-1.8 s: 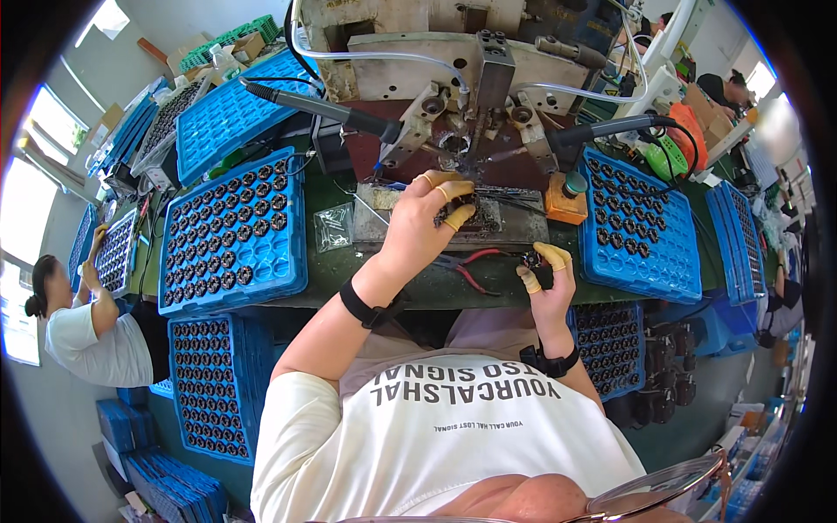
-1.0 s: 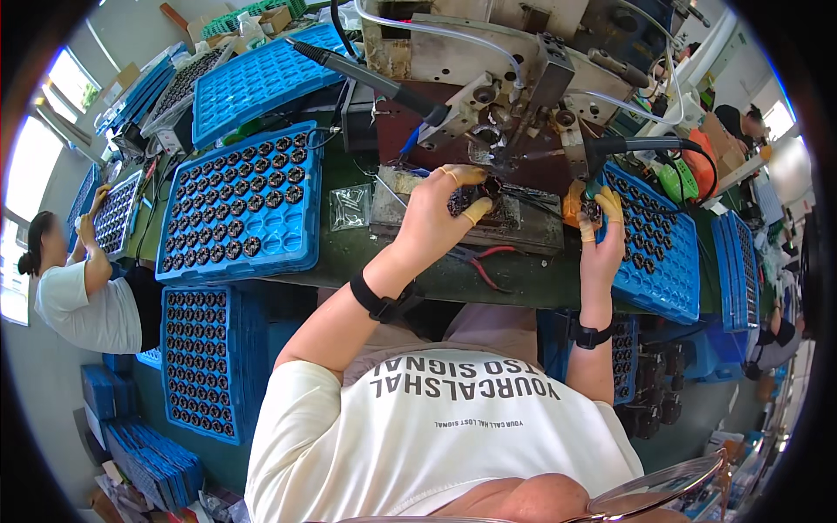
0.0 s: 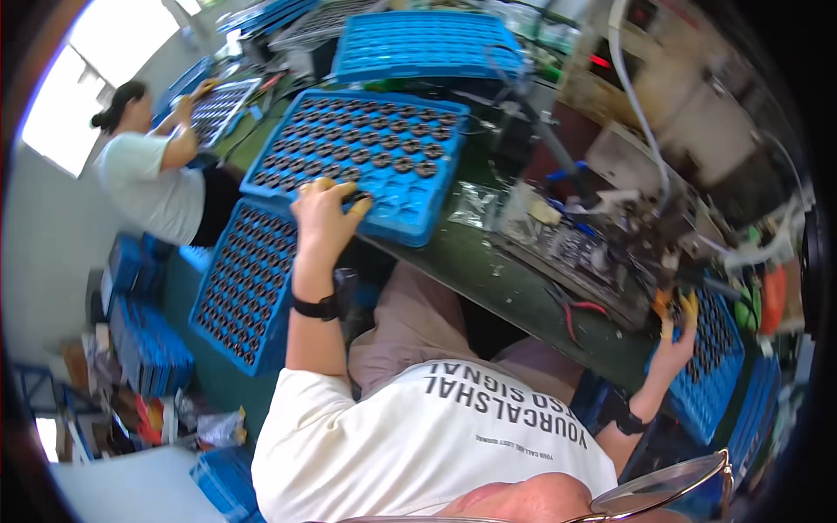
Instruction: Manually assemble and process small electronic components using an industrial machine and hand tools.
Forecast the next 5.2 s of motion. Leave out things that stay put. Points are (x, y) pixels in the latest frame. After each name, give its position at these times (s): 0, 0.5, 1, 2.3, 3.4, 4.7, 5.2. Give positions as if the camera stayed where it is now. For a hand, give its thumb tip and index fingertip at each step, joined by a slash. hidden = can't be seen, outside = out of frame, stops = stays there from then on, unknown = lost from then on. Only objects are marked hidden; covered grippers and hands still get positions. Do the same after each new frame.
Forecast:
small black ring component: (675, 311) (701, 391) (700, 380) stops
small black ring component: (594, 244) (589, 244) (589, 244) (589, 244) (615, 254) (612, 327) (671, 299)
small black ring component: (356, 200) (366, 168) (397, 171) (384, 172) (432, 179) (601, 248) (604, 252)
left hand: (365, 203)/(353, 189) (370, 177)/(364, 155) (397, 180)/(394, 150) (395, 179)/(392, 153) (433, 196)/(429, 166) (600, 264)/(604, 230) (544, 254)/(552, 207)
right hand: (670, 307)/(686, 297) (691, 392)/(703, 387) (690, 377)/(704, 370) (701, 389)/(706, 384) (599, 264)/(624, 246) (592, 329)/(617, 319) (664, 301)/(679, 292)

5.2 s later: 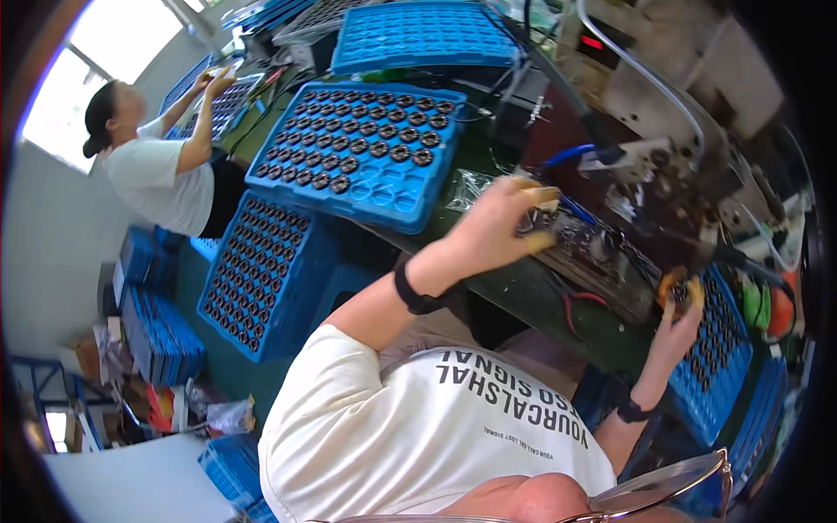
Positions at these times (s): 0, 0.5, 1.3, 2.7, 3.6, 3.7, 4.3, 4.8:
small black ring component: (680, 293) (660, 309) (704, 386) (714, 387) stops
small black ring component: (611, 241) (611, 241) (611, 241) (611, 241) (631, 244) (644, 262) (652, 314) (683, 298)
small black ring component: (379, 149) (358, 143) (396, 149) (441, 175) (473, 178) (537, 197) (606, 235) hidden
left hand: (546, 240)/(555, 193) (356, 152)/(360, 135) (390, 157)/(388, 126) (445, 191)/(442, 161) (481, 195)/(477, 165) (542, 219)/(542, 187) (609, 258)/(616, 224) (578, 245)/(583, 195)
right hand: (673, 295)/(689, 287) (657, 317)/(679, 298) (702, 387)/(715, 380) (612, 326)/(623, 312) (615, 252)/(639, 238) (631, 265)/(653, 253) (636, 317)/(660, 309) (674, 298)/(693, 290)

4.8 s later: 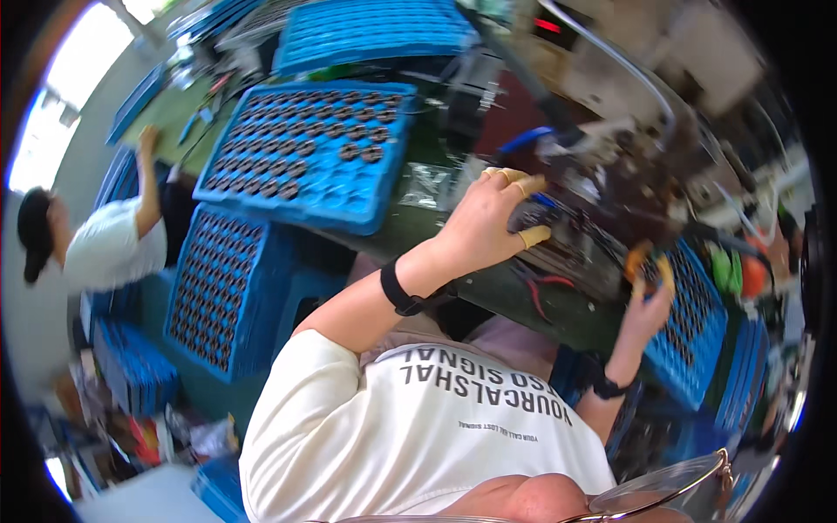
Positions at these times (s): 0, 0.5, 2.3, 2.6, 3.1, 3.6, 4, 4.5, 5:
small black ring component: (650, 272) (660, 294) hidden hidden hidden hidden hidden hidden hidden
small black ring component: hidden hidden (563, 222) (563, 222) (563, 222) (583, 225) (590, 268) (630, 270) (645, 277)
small black ring component: (349, 152) (344, 148) (390, 166) (389, 166) (389, 164) (435, 168) (566, 214) (570, 218) hidden
left hand: (538, 230)/(539, 180) (350, 160)/(344, 144) (397, 180)/(387, 154) (394, 179)/(386, 150) (394, 176)/(385, 149) (435, 182)/(432, 151) (568, 233)/(571, 197) (566, 238)/(570, 203) (276, 346)/(490, 146)
right hand: (641, 272)/(660, 262) (653, 299)/(667, 285) (586, 301)/(590, 294) (580, 303)/(588, 295) (577, 260)/(600, 240) (572, 237)/(596, 220) (579, 280)/(607, 262) (621, 272)/(646, 264) (641, 279)/(659, 265)

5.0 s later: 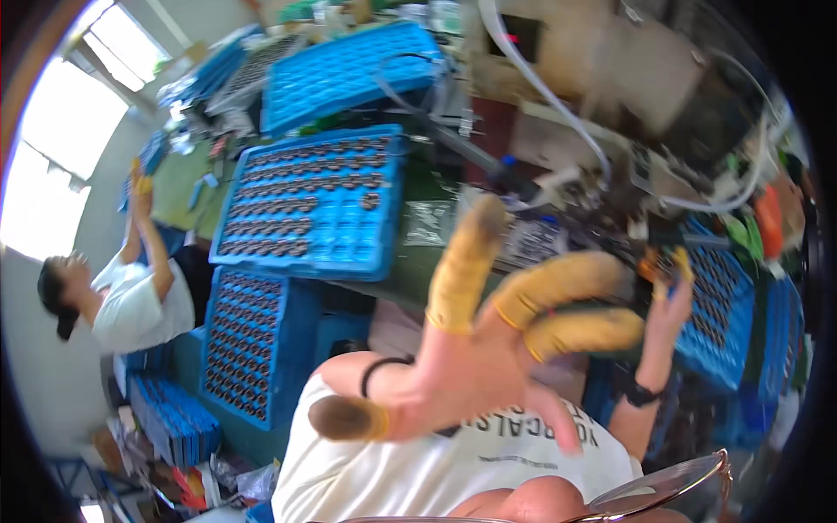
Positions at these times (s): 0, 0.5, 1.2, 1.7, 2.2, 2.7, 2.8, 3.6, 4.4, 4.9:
small black ring component: (666, 268) hidden hidden hidden (546, 301) (550, 304) (549, 304) (545, 311) (732, 292) hidden
small black ring component: (301, 226) (301, 226) (301, 226) (301, 226) (301, 226) (301, 226) (301, 226) (301, 226) (287, 216) (277, 213)
left hand: (274, 417)/(457, 188) (224, 476)/(359, 202) (274, 519)/(321, 213) (291, 490)/(278, 218) (536, 331)/(551, 286) (544, 322)/(555, 289) (545, 322)/(556, 289) (541, 328)/(552, 293) (283, 219)/(279, 202) (277, 218)/(272, 199)
right hand: (662, 272)/(678, 254) (636, 295)/(661, 284) (614, 317)/(639, 301) (607, 320)/(627, 300) (554, 326)/(558, 281) (561, 325)/(563, 288) (559, 325)/(562, 288) (552, 332)/(563, 299) (728, 296)/(735, 287) (737, 295)/(747, 278)

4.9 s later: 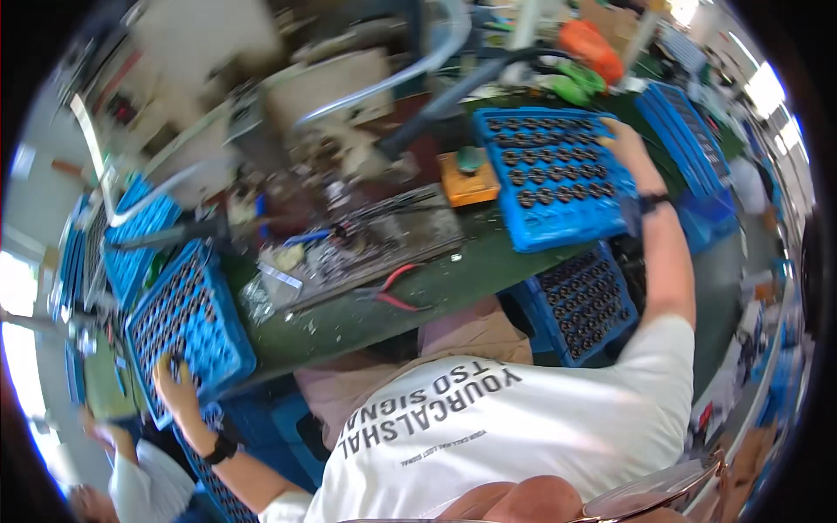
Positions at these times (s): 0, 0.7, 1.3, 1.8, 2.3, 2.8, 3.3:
small black ring component: (345, 228) (346, 227) (460, 255) (477, 188) (467, 192) (472, 240) (610, 158)
small black ring component: (175, 362) (287, 304) (347, 230) stops
small black ring component: (194, 379) (194, 379) (194, 379) (194, 379) (193, 386) (187, 379) (183, 335)
left hand: (178, 365)/(165, 354) (302, 313)/(279, 291) (359, 245)/(340, 216) (350, 268)/(299, 221) (199, 385)/(187, 379) (195, 374)/(185, 373) (189, 335)/(170, 322)
right hand: (601, 139)/(601, 118) (355, 245)/(360, 204) (450, 268)/(466, 239) (474, 191)/(486, 161) (469, 205)/(473, 172) (465, 258)/(472, 221) (607, 161)/(610, 145)

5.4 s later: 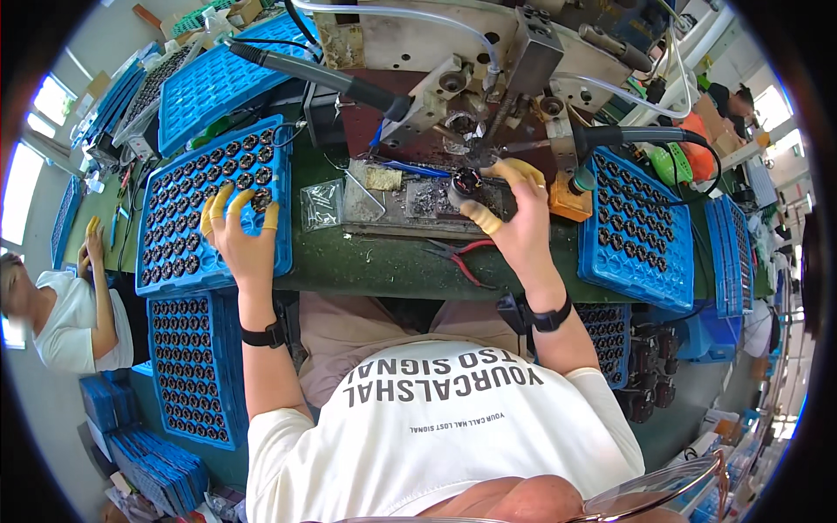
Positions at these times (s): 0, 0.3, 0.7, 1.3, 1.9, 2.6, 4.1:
small black ring component: (467, 180) (528, 192) (539, 251) (533, 251) (511, 206) (592, 190) (668, 256)
small black ring component: (260, 200) (376, 179) (462, 180) (465, 178) (471, 178) hidden (423, 189)
small black ring component: (192, 242) (192, 242) (192, 242) (192, 242) (192, 242) (193, 242) (246, 205)
left hand: (267, 205)/(248, 192) (381, 196)/(369, 164) (467, 198)/(453, 164) (473, 198)/(455, 163) (465, 197)/(460, 161) (214, 246)/(198, 238) (250, 207)/(237, 189)
right hand: (465, 204)/(491, 161) (513, 206)/(538, 181) (523, 258)/(548, 240) (518, 258)/(541, 237) (501, 215)/(523, 182) (583, 198)/(600, 183) (664, 254)/(673, 244)

